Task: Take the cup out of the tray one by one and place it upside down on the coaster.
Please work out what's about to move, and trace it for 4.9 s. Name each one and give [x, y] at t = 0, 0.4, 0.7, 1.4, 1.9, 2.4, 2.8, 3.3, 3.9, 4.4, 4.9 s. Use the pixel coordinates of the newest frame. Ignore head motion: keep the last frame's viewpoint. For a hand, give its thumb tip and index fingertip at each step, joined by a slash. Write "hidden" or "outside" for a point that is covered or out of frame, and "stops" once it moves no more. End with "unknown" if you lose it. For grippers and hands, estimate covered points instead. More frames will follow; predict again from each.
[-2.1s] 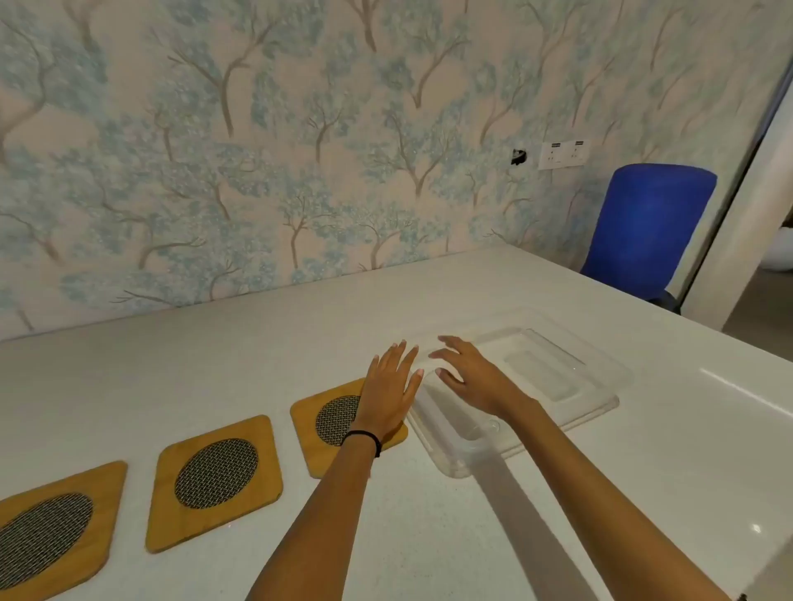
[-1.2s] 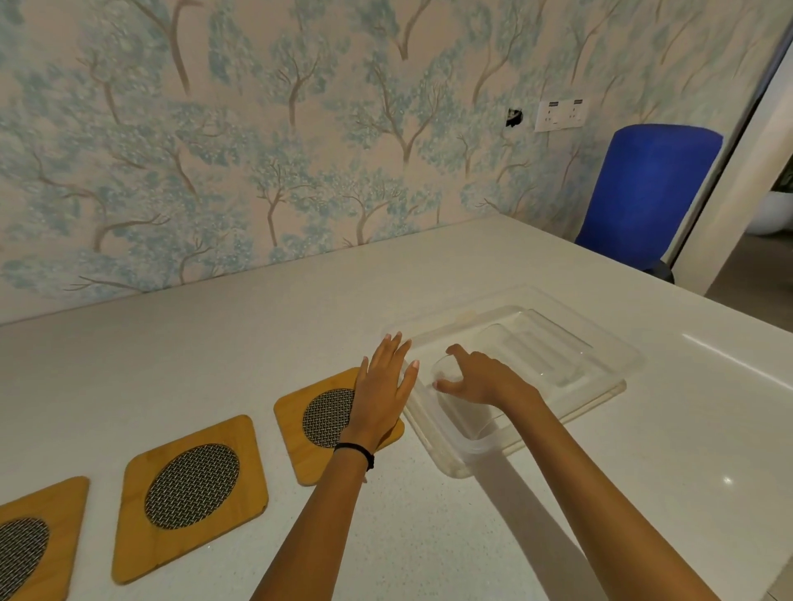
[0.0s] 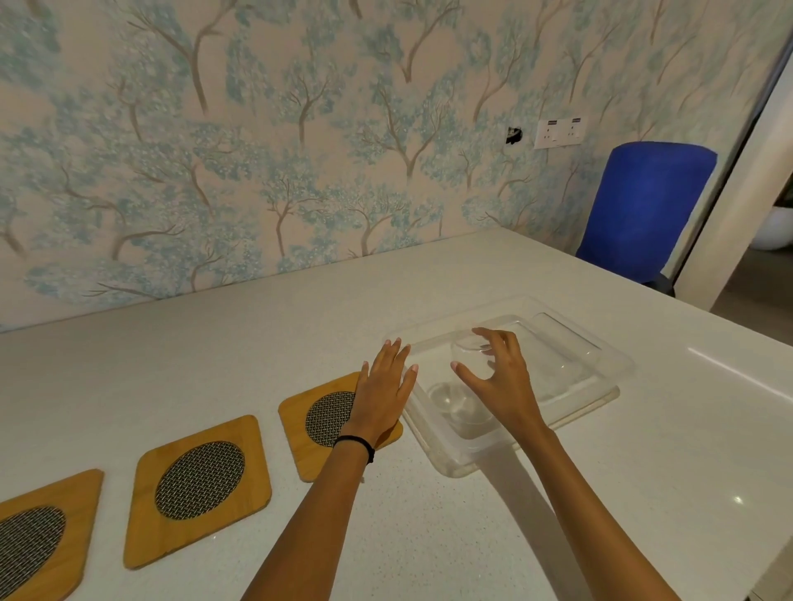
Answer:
clear glass cup: [545, 362] [545, 362] [545, 362] [545, 362] [545, 362] [538, 349] [556, 333] [543, 345] [526, 356] [520, 361] [520, 361]
right hand: [451, 363]/[471, 329] [452, 367]/[470, 331] [453, 371]/[469, 333] [548, 354]/[553, 338] [518, 364]/[537, 337] [520, 362]/[540, 334] [533, 343]/[568, 304] [527, 351]/[544, 314] [518, 364]/[526, 326] [590, 323]/[591, 308] [567, 354]/[589, 331]

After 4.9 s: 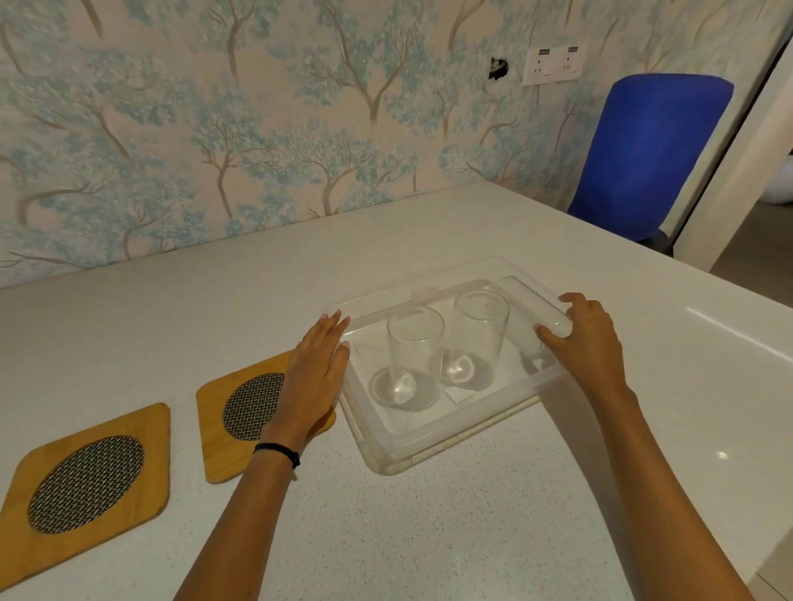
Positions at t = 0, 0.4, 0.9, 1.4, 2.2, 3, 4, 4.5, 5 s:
clear glass cup: [537, 306] [528, 311] [538, 299] [557, 296] [539, 312] stops
left hand: [343, 341]/[345, 314] [344, 342]/[345, 314] [343, 342]/[345, 315] [343, 343]/[345, 315] [343, 342]/[345, 315] [343, 342]/[346, 315] [343, 341]/[344, 314] [345, 342]/[347, 316] [321, 347]/[316, 316]
right hand: [534, 326]/[562, 298] [510, 339]/[545, 305] [521, 314]/[557, 279] [543, 291]/[577, 263] [524, 302]/[552, 276] [529, 301]/[550, 273] [399, 330]/[394, 299] [392, 345]/[396, 303] [385, 327]/[392, 285]

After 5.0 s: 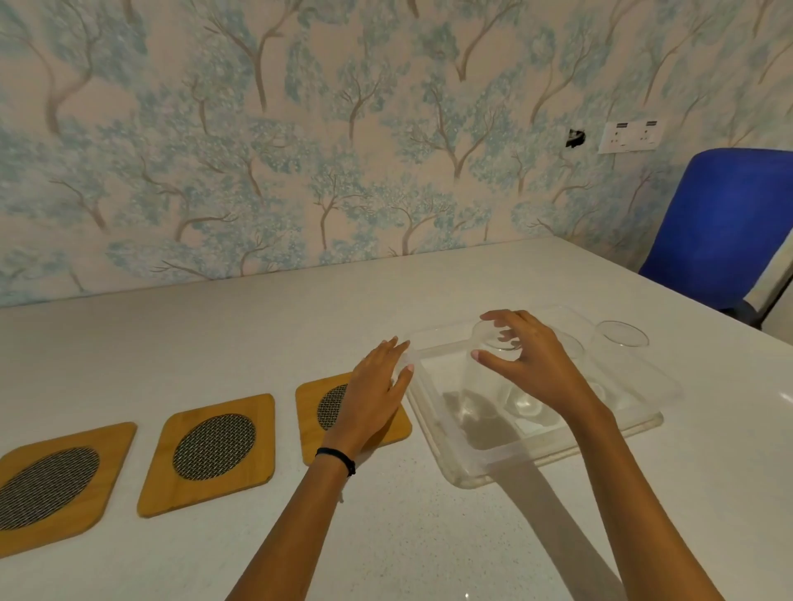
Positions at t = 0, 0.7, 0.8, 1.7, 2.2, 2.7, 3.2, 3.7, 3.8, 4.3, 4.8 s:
clear glass cup: [488, 371] [395, 351] [379, 356] [346, 377] stops
clear glass cup: [549, 368] [549, 368] [549, 368] [549, 368] [549, 368] [549, 368] [549, 368] [547, 373] [546, 373] [552, 369] [491, 364]
left hand: [410, 364]/[407, 338] [327, 421]/[319, 386] [327, 427]/[318, 388] [332, 434]/[320, 387] [346, 437]/[328, 429] [455, 421]/[453, 393] [462, 410]/[462, 392] [460, 414]/[459, 395] [459, 414]/[460, 394] [458, 424]/[459, 401] [373, 447]/[384, 434]
right hand: [472, 353]/[480, 318] [370, 337]/[382, 303] [353, 345]/[363, 310] [320, 361]/[329, 330] [336, 354]/[341, 326] [480, 337]/[477, 318] [530, 363]/[539, 335] [530, 361]/[549, 331] [530, 360]/[549, 331] [534, 360]/[554, 332] [488, 358]/[504, 322]

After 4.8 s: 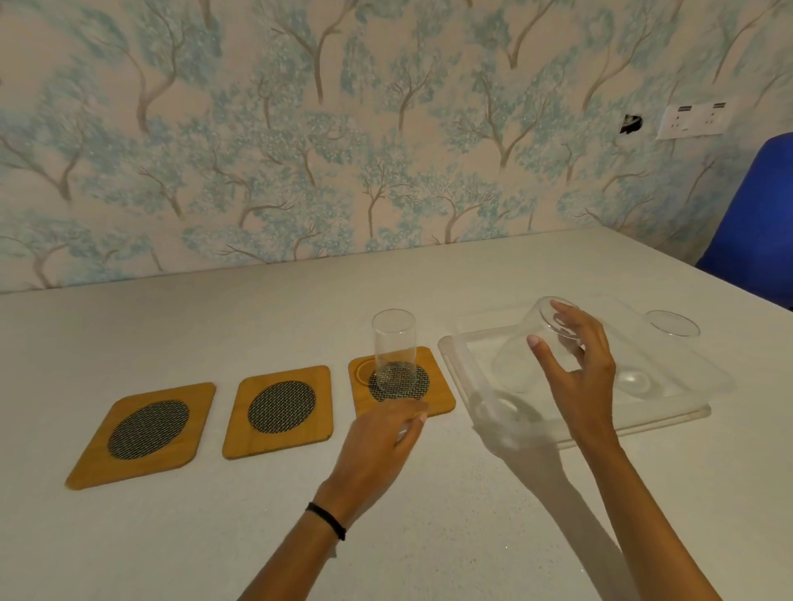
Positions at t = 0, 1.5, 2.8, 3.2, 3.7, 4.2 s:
clear glass cup: [537, 343] [274, 371] stops
left hand: [423, 413]/[432, 404] [260, 431]/[245, 403] [264, 427]/[268, 418] [398, 416]/[406, 404] [503, 395]/[489, 360] [506, 397]/[482, 355]
right hand: [534, 337]/[551, 305] [252, 364]/[270, 317] [354, 354]/[347, 341] [460, 348]/[452, 342] [600, 345]/[594, 332] [654, 336]/[685, 315]

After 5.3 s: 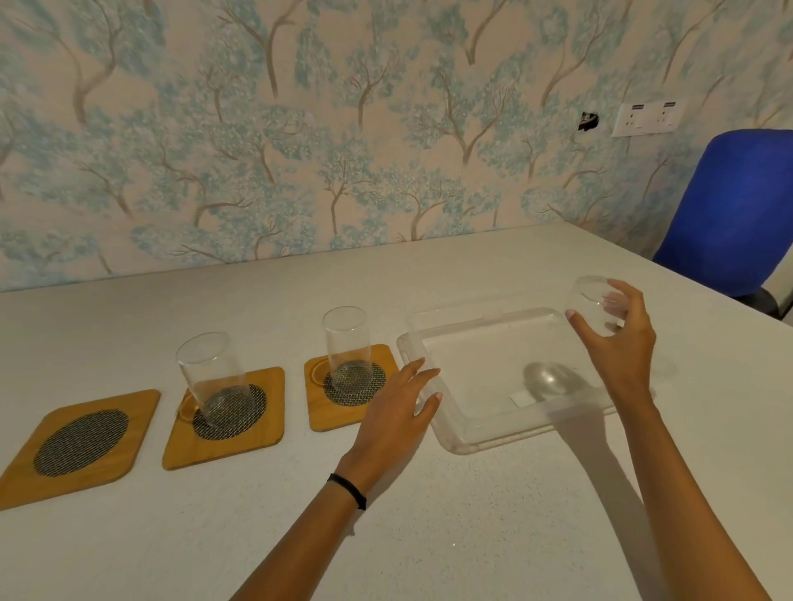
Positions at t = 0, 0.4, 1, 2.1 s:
clear glass cup: [585, 320] [491, 334] [279, 388] [90, 400]
left hand: [440, 393]/[438, 366] [368, 408]/[378, 389] [146, 465]/[164, 444] [2, 482]/[10, 455]
right hand: [567, 313]/[606, 281] [465, 328]/[499, 286] [216, 396]/[246, 335] [10, 411]/[45, 355]

